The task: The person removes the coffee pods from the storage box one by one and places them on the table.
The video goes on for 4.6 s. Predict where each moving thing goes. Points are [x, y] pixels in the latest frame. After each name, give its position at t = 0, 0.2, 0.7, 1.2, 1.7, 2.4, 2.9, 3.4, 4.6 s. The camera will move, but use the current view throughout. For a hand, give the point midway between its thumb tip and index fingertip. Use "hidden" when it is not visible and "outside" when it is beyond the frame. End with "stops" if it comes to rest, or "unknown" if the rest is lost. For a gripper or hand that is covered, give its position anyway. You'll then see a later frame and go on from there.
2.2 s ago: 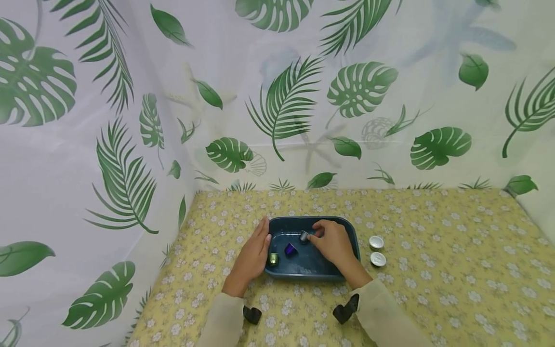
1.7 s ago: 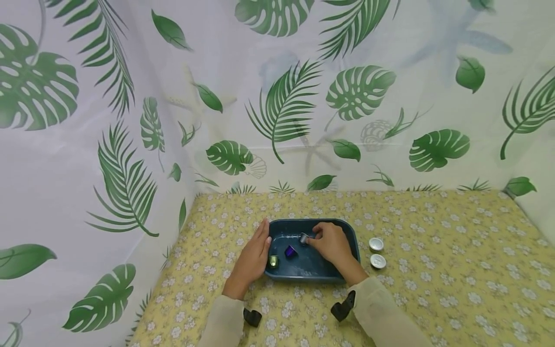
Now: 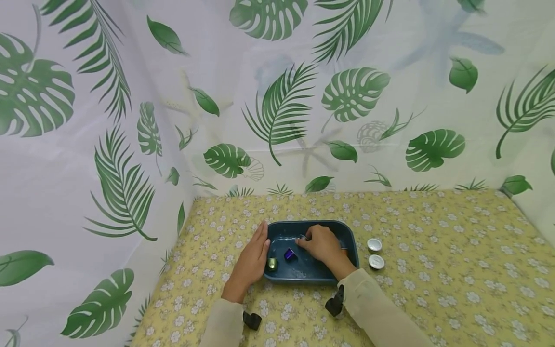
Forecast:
dark coffee pod with silver lid: [304, 240] [304, 240] [304, 239] [304, 240] [306, 240] [312, 241] [319, 240] [331, 242] [348, 242]
right hand: [307, 238] [307, 238] [308, 237] [308, 237] [307, 238] [313, 238] [319, 237] [331, 236] [346, 237]

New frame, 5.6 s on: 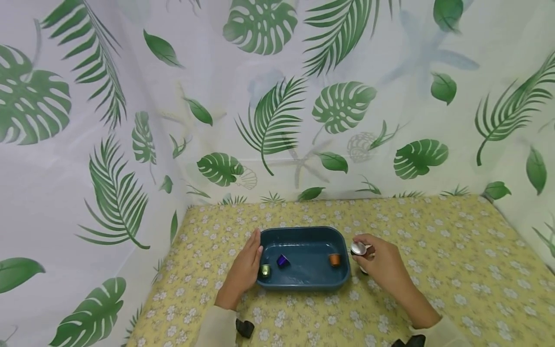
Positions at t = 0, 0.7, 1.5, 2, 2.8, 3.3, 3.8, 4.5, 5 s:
dark coffee pod with silver lid: [359, 250] [369, 248] [379, 248] [384, 250] stops
right hand: [355, 242] [364, 241] [375, 241] [379, 242] stops

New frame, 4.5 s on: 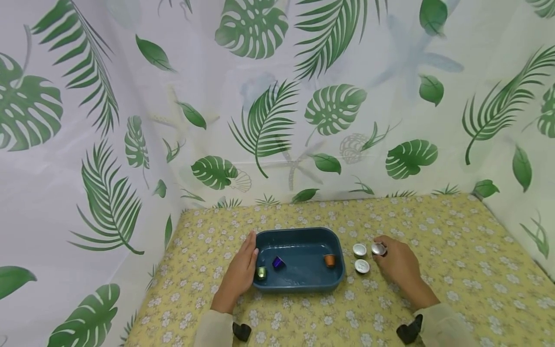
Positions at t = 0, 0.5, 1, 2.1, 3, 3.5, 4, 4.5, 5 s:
right hand: [374, 243] [375, 244] [380, 243] [357, 237] [333, 244] [327, 245] [323, 247] [322, 248] [321, 252]

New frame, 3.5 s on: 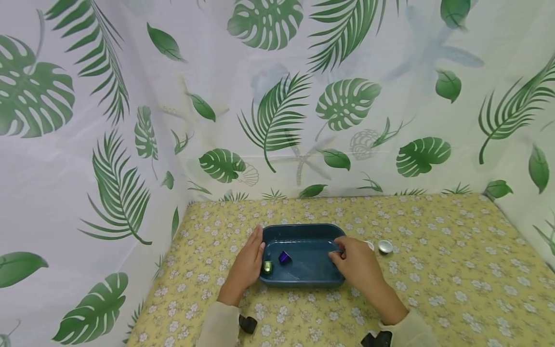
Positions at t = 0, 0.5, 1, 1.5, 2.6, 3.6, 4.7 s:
right hand: [334, 242] [331, 244] [329, 244] [328, 249] [325, 253] [326, 257] [319, 252]

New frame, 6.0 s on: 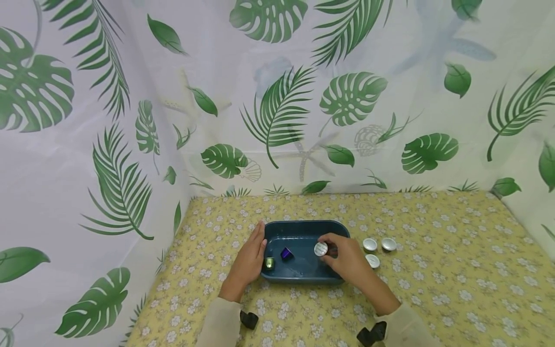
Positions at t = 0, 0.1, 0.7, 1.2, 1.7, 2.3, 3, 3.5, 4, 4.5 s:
orange coffee pod with silver lid: [322, 249] [322, 249] [326, 251] [332, 252] [343, 255] [351, 257] [361, 259] [368, 261] [378, 262] [388, 262]
right hand: [324, 243] [324, 244] [329, 245] [334, 247] [344, 250] [350, 250] [361, 251] [367, 254] [376, 253] [385, 254]

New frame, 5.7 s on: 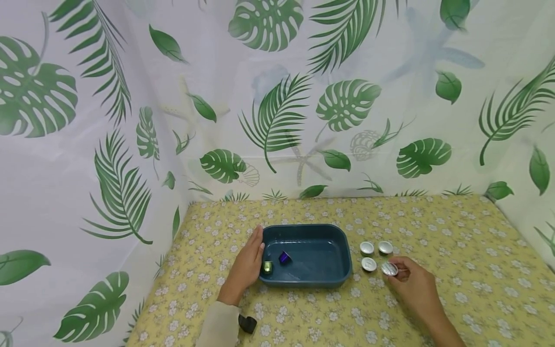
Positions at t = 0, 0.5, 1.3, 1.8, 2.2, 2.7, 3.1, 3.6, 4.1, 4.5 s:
right hand: [386, 262] [385, 261] [383, 260] [383, 260] [384, 259] [391, 260] [392, 257] [384, 251] [372, 248] [360, 248]

